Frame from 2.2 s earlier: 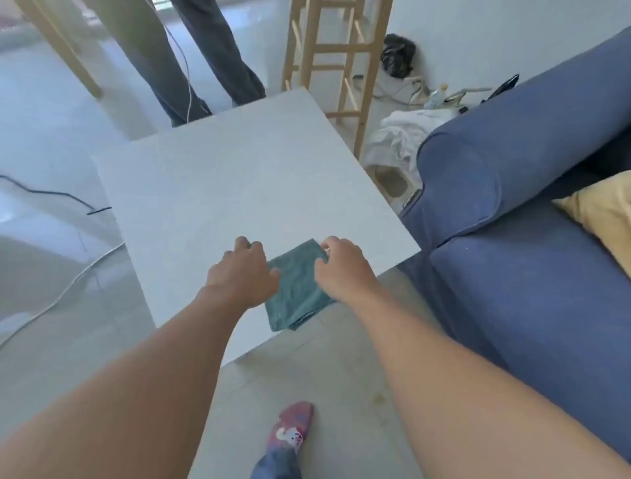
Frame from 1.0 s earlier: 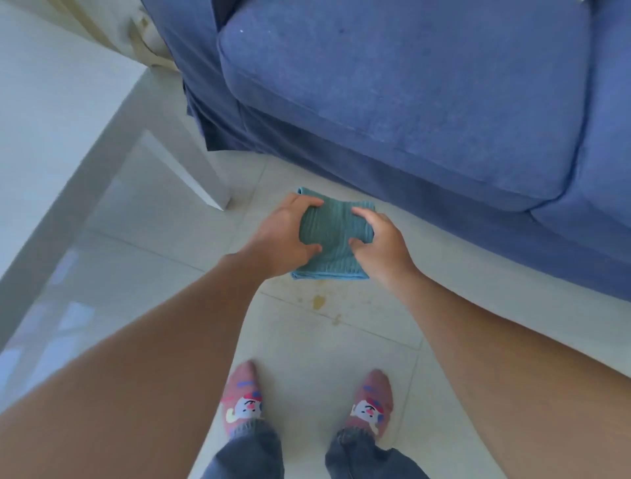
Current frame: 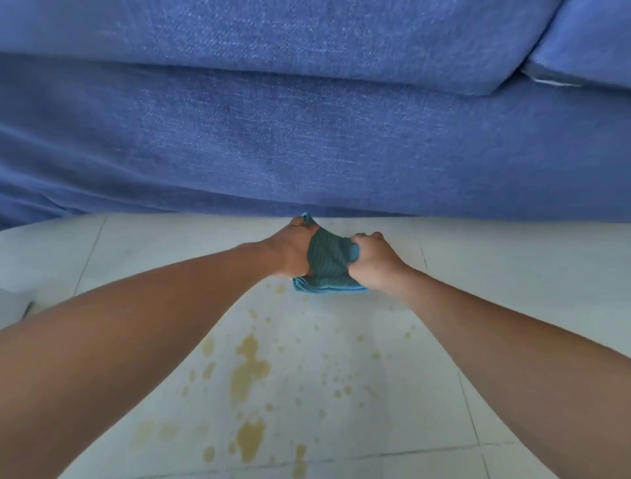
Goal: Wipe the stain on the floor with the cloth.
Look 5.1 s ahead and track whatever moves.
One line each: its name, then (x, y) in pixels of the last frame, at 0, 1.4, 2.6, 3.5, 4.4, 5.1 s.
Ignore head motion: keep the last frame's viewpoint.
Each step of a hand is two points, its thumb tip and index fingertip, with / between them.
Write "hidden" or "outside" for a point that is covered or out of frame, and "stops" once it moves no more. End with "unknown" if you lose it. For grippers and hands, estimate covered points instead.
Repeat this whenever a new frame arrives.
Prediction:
teal cloth: (329, 260) (419, 263) (435, 291) (480, 398) (333, 270) (209, 254)
left hand: (310, 270)/(318, 227) (302, 338)/(307, 253) (282, 346)/(305, 262) (258, 353)/(299, 265) (180, 370)/(226, 271) (71, 426)/(99, 314)
right hand: (356, 264)/(352, 245) (416, 267)/(427, 239) (423, 290)/(450, 270) (448, 385)/(496, 382) (304, 278)/(328, 245) (173, 272)/(196, 232)

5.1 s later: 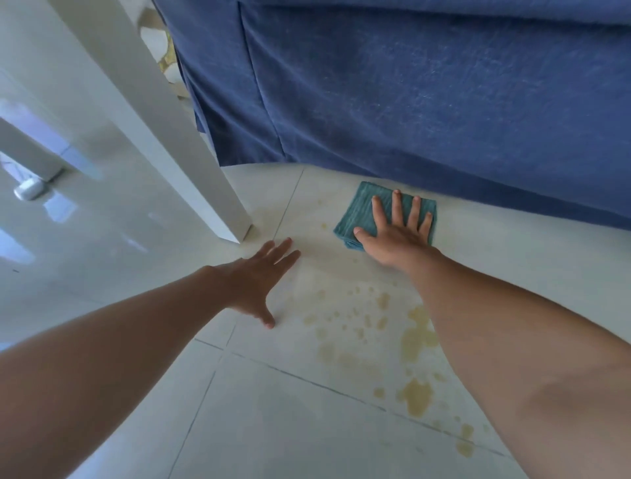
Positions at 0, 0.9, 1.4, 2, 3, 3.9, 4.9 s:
teal cloth: (386, 219) (304, 254) (308, 319) (311, 371) (203, 421) (213, 445) (315, 407)
left hand: (272, 326)/(297, 246) (241, 335)/(254, 243) (236, 293)/(276, 244) (301, 293)/(326, 246) (229, 319)/(265, 280) (232, 321)/(266, 281) (276, 307)/(305, 266)
right hand: (355, 227)/(376, 197) (282, 265)/(283, 229) (283, 333)/(286, 287) (278, 390)/(291, 334) (170, 464)/(169, 391) outside/(178, 415) (284, 433)/(294, 364)

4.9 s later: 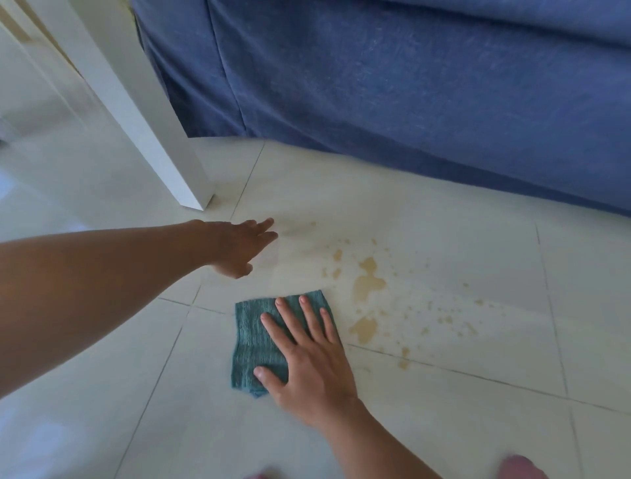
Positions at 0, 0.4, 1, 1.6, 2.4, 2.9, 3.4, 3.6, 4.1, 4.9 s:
teal cloth: (285, 343) (397, 359) (520, 340) (510, 281) (335, 200) (328, 198) (323, 212) (317, 236) (309, 293) (425, 353)
left hand: (247, 264)/(273, 228) (286, 263)/(290, 224) (283, 308)/(303, 219) (285, 306)/(305, 218) (283, 296)/(284, 210) (282, 295)/(282, 209) (271, 298)/(277, 208) (262, 298)/(265, 210) (259, 301)/(276, 215) (292, 299)/(325, 222)
right hand: (257, 365)/(265, 309) (374, 378)/(387, 328) (489, 343)/(526, 321) (482, 279)/(514, 262) (309, 208)/(330, 180) (301, 206)/(323, 177) (296, 220)/(315, 190) (290, 247)/(309, 210) (281, 306)/(301, 262) (397, 371)/(413, 321)

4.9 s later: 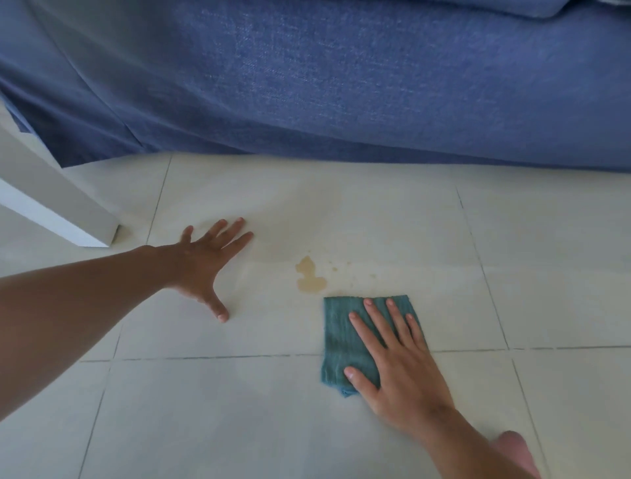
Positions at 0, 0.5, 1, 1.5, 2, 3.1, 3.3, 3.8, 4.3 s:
teal cloth: (372, 343) (396, 291) (389, 232) (340, 220) (280, 213) (283, 321) (302, 336) (381, 332) (383, 271)
left hand: (227, 324)/(249, 231) (228, 323)/(250, 231) (227, 320)/(251, 226) (232, 317)/(237, 223) (231, 313)/(221, 222) (214, 330)/(236, 229) (215, 332)/(239, 229) (218, 330)/(241, 229) (216, 327)/(240, 228)
right hand: (349, 368)/(356, 312) (371, 308)/(389, 266) (366, 242)/(383, 211) (316, 232)/(334, 199) (253, 228)/(269, 191) (252, 345)/(271, 288) (276, 359)/(286, 301) (354, 352)/(370, 302) (358, 286)/(376, 246)

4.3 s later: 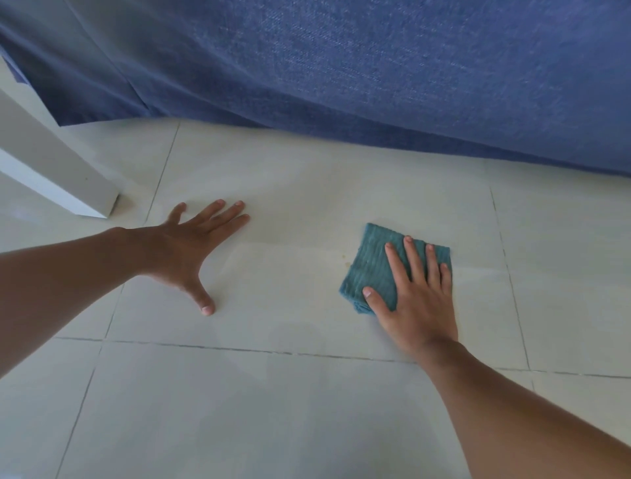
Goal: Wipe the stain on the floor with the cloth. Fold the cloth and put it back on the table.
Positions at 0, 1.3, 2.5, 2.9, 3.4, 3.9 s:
teal cloth: (398, 274) (293, 303) (298, 217) (290, 269) (295, 268) (298, 271)
left hand: (213, 321)/(246, 213) (237, 293)/(248, 222) (253, 216)/(252, 211) (234, 267)/(261, 225) (272, 233)/(284, 199) (304, 235)/(308, 224)
right hand: (369, 287)/(393, 245) (264, 321)/(279, 267) (340, 230)/(328, 223) (303, 248)/(317, 218) (348, 248)/(339, 235) (350, 244)/(341, 240)

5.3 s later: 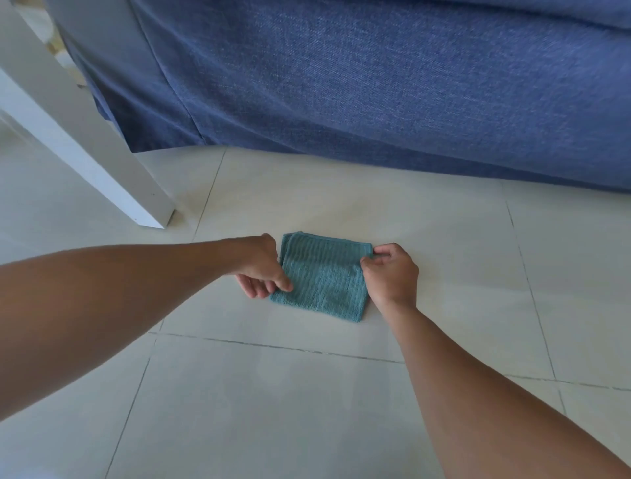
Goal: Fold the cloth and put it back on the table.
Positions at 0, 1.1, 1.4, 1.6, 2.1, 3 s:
teal cloth: (323, 277) (320, 278) (322, 281) (329, 268) (324, 270) outside
left hand: (293, 291)/(275, 277) (293, 248)/(296, 232) (291, 244)/(298, 238) (299, 232)/(297, 228) (302, 244)/(314, 244) outside
right hand: (369, 257)/(372, 252) (364, 253)/(360, 246) (364, 254)/(357, 254) (362, 239)/(360, 236) (344, 267)/(342, 243) outside

